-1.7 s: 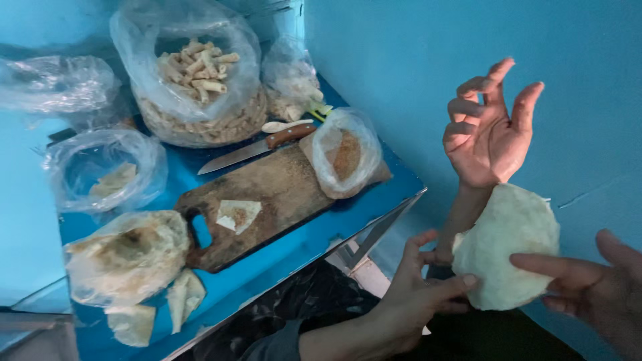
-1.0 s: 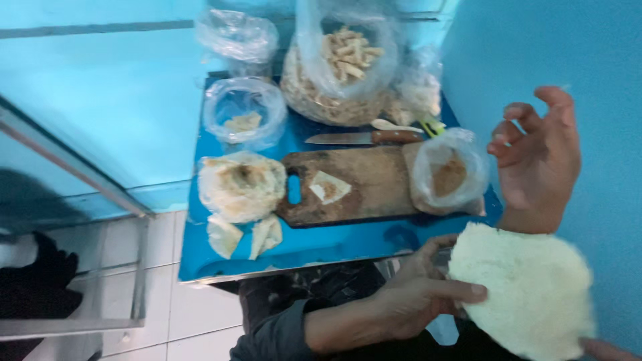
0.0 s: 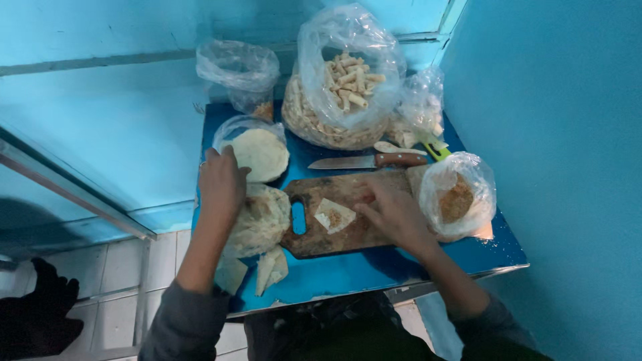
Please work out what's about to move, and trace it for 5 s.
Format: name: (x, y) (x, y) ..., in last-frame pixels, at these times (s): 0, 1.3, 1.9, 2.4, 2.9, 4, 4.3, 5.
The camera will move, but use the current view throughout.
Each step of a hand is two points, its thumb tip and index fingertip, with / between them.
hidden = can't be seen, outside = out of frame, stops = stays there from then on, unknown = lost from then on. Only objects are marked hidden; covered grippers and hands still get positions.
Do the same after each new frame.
small wrapper piece with brown filling: (334, 216) (331, 207) (331, 202) (331, 208) (327, 199) stops
left hand: (248, 169)/(230, 149) (330, 238)/(329, 216) (327, 226)/(327, 213) (319, 212)/(320, 197) (328, 217)/(327, 208) (321, 214)/(321, 205) stops
right hand: (358, 206)/(363, 182) (343, 213)/(346, 191) (339, 219)/(335, 195) (332, 206)/(327, 180) (337, 218)/(335, 197) (332, 205)/(335, 189) (336, 209)/(338, 199) (332, 207)/(335, 197)

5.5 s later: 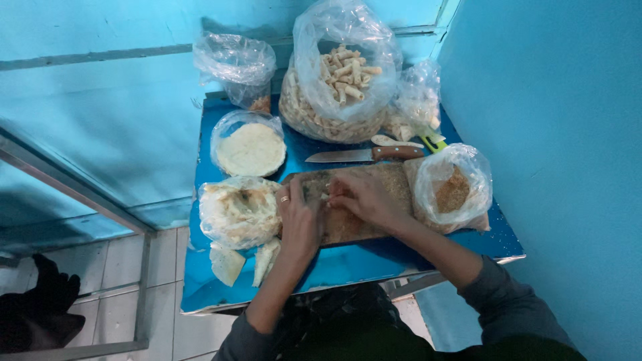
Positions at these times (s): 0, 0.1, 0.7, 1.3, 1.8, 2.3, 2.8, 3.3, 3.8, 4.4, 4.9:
small wrapper piece with brown filling: (325, 197) (325, 197) (321, 197) (324, 192) (366, 245) (366, 247) (355, 254) (359, 255) (345, 245) (342, 231) (322, 235)
left hand: (319, 208)/(321, 194) (321, 208)/(322, 193) (278, 201)/(272, 178) (302, 216)/(294, 191) (366, 254)/(365, 237) (354, 254)/(363, 239) (359, 267)/(354, 250) (355, 262)/(352, 253) (348, 254)/(340, 239) (340, 239)/(335, 232) (320, 239)/(307, 208)
right hand: (332, 202)/(336, 193) (330, 201)/(335, 194) (324, 184)/(321, 172) (330, 195)/(331, 166) (368, 247)/(370, 206) (398, 235)/(420, 195) (371, 253)/(397, 210) (373, 256)/(381, 211) (381, 233)/(399, 197) (352, 233)/(353, 214) (329, 243)/(331, 206)

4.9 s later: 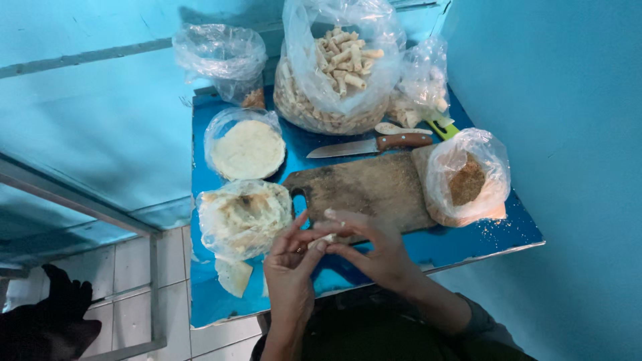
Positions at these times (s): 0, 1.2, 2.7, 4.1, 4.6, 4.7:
pale wedge-shaped wrapper piece: (234, 276) (230, 272) (364, 212) (345, 218) stops
left hand: (321, 246)/(305, 212) (201, 284)/(189, 278) (357, 237)/(344, 197) (335, 238)/(333, 223) (346, 243)/(341, 220) (348, 243)/(342, 220)
right hand: (332, 249)/(332, 211) (265, 285)/(233, 276) (374, 213)/(362, 176) (357, 215)/(348, 175) (297, 223)/(274, 215) (305, 224)/(284, 219)

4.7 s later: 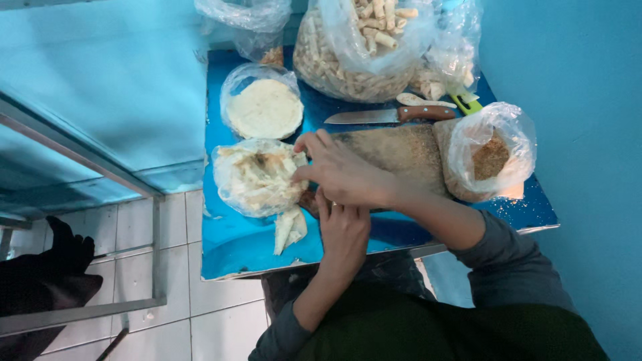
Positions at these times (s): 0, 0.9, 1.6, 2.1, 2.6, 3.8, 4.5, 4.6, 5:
left hand: (361, 211)/(357, 188) (360, 212)/(356, 188) (347, 212)/(352, 183) (340, 198)/(333, 192) (342, 198)/(335, 192) (350, 199)/(345, 197) (353, 202)/(352, 186) stops
right hand: (321, 188)/(300, 181) (368, 202)/(358, 163) (482, 163)/(496, 138) (469, 180)/(472, 158) (458, 152)/(497, 126) (389, 190)/(403, 168) (375, 196)/(389, 172) (371, 198)/(381, 175) (369, 204)/(376, 182)

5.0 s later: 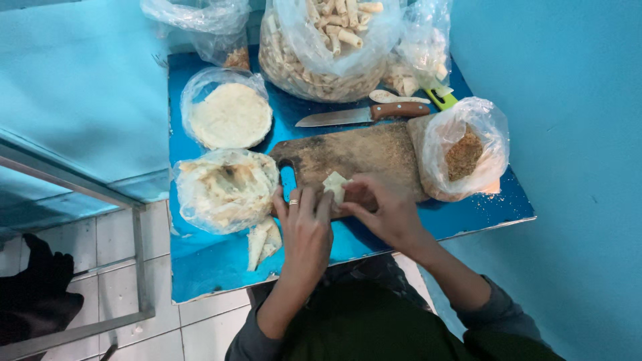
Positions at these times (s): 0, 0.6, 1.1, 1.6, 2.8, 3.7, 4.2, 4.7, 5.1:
pale wedge-shaped wrapper piece: (335, 187) (335, 188) (334, 189) (331, 182) (330, 174) (334, 174) (328, 171) (327, 173) (335, 209)
left hand: (326, 210)/(327, 192) (328, 206)/(330, 196) (325, 213)/(325, 201) (327, 201)/(322, 191) (323, 184)/(322, 178) (325, 184)/(326, 177) (270, 194)/(264, 172) (302, 204)/(303, 180) (328, 209)/(328, 201)
right hand: (347, 207)/(352, 184) (346, 195)/(342, 183) (341, 197)/(343, 182) (339, 191)/(338, 171) (338, 192)/(341, 176) (340, 179)/(342, 166) (330, 163)/(331, 145) (336, 176)/(330, 155) (342, 212)/(335, 179)

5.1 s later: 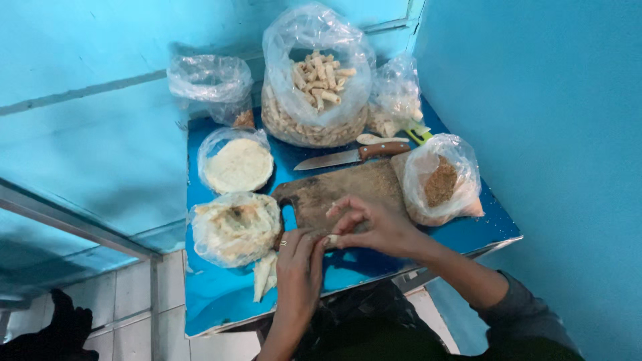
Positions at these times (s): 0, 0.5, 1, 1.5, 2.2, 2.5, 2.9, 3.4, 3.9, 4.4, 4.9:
pale wedge-shaped wrapper piece: (331, 241) (326, 72) hidden hidden hidden hidden hidden hidden hidden hidden hidden
crumpled pale wrapper piece: (263, 276) (263, 276) (263, 276) (263, 276) (263, 276) (270, 256) (316, 220) (328, 232) (330, 220) (332, 222) (377, 204)
flat thin wrapper piece: (273, 271) (273, 271) (273, 271) (273, 271) (273, 271) (298, 259) (327, 243) (340, 268) stops
large plastic bag of rolled snacks: (317, 83) (317, 83) (309, 81) (313, 96) stops
left hand: (324, 241)/(324, 233) (311, 79)/(228, 37) (260, 64)/(199, 6) (202, 220)/(137, 159) (202, 232)/(170, 212) (192, 247)/(132, 237) (314, 235)/(294, 203) (317, 235)/(301, 202) (329, 247)/(316, 211) (325, 235)/(328, 223) (324, 250)/(313, 226)
right hand: (339, 243)/(330, 214) (325, 77)/(325, 37) (346, 64)/(327, 45) (384, 191)/(386, 197) (283, 222)/(265, 192) (280, 250)/(267, 233) (334, 211)/(324, 199) (337, 234)/(325, 218) (333, 221)/(329, 214) (336, 221)/(329, 211) (392, 193)/(384, 161)

